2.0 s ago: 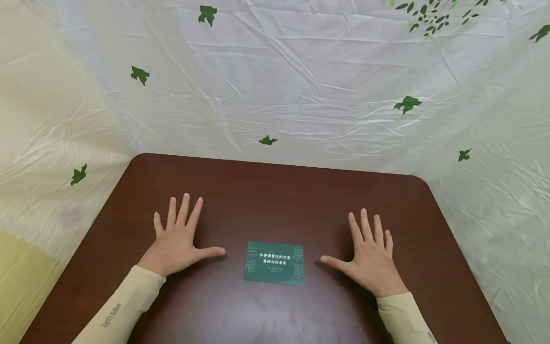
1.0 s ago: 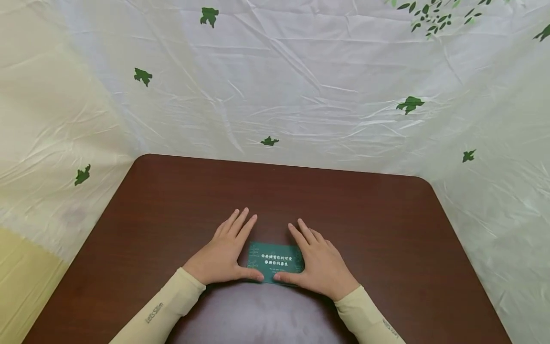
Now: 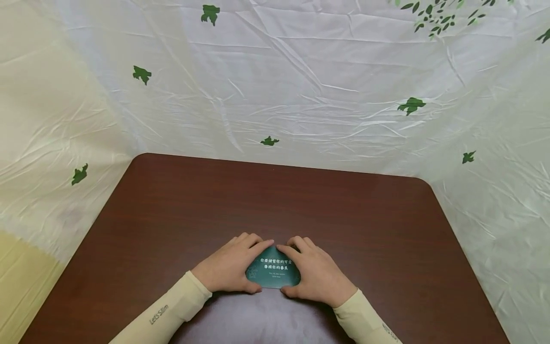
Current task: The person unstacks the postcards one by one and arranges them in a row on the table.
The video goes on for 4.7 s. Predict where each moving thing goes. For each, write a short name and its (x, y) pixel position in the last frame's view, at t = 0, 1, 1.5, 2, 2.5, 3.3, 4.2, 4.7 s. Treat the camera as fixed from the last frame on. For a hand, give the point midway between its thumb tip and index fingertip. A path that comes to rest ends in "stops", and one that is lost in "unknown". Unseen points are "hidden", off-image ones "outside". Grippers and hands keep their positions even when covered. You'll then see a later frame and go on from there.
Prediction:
green postcard with two lines of small white text: (275, 267) (264, 250) (217, 224) (193, 209) (187, 207) stops
red postcard: hidden (271, 271) (271, 271) (271, 271) (271, 271) (271, 271) (279, 265) (273, 260)
left hand: (278, 262) (267, 246) (220, 219) (199, 205) (192, 203) (199, 196) (271, 257) (267, 254)
right hand: (289, 265) (280, 250) (236, 224) (214, 209) (208, 207) (237, 207) (293, 263) (289, 260)

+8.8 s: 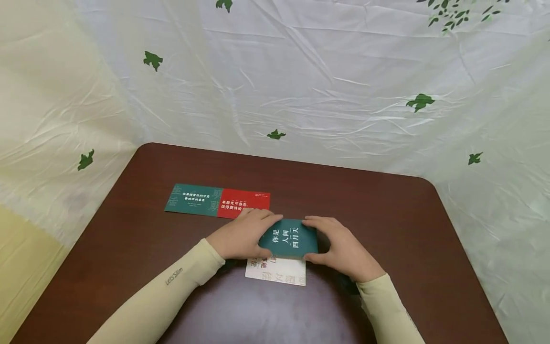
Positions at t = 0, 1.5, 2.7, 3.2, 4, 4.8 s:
teal postcard with large text 你是人间四月天: (288, 238) (297, 208) (303, 204) stops
white postcard with red text: (276, 269) (276, 269) (276, 269) (275, 263) (279, 259) (323, 218)
left hand: (287, 234) (293, 208) (290, 221) (275, 257) (279, 254) (324, 216)
right hand: (311, 238) (315, 212) (308, 228) (296, 261) (300, 258) (344, 219)

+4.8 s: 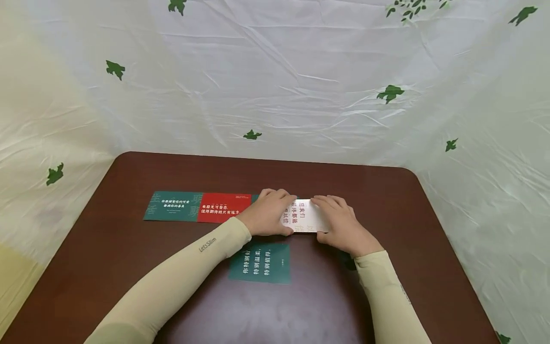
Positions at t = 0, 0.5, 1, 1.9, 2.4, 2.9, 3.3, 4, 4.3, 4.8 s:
white postcard with red text: (303, 215) (323, 210) (327, 212) (329, 213) (324, 209) stops
left hand: (304, 213) (320, 206) (324, 208) (324, 209) (314, 206) (264, 243) (261, 256) stops
right hand: (324, 215) (339, 209) (342, 211) (342, 211) (328, 205) (274, 252) (275, 257) stops

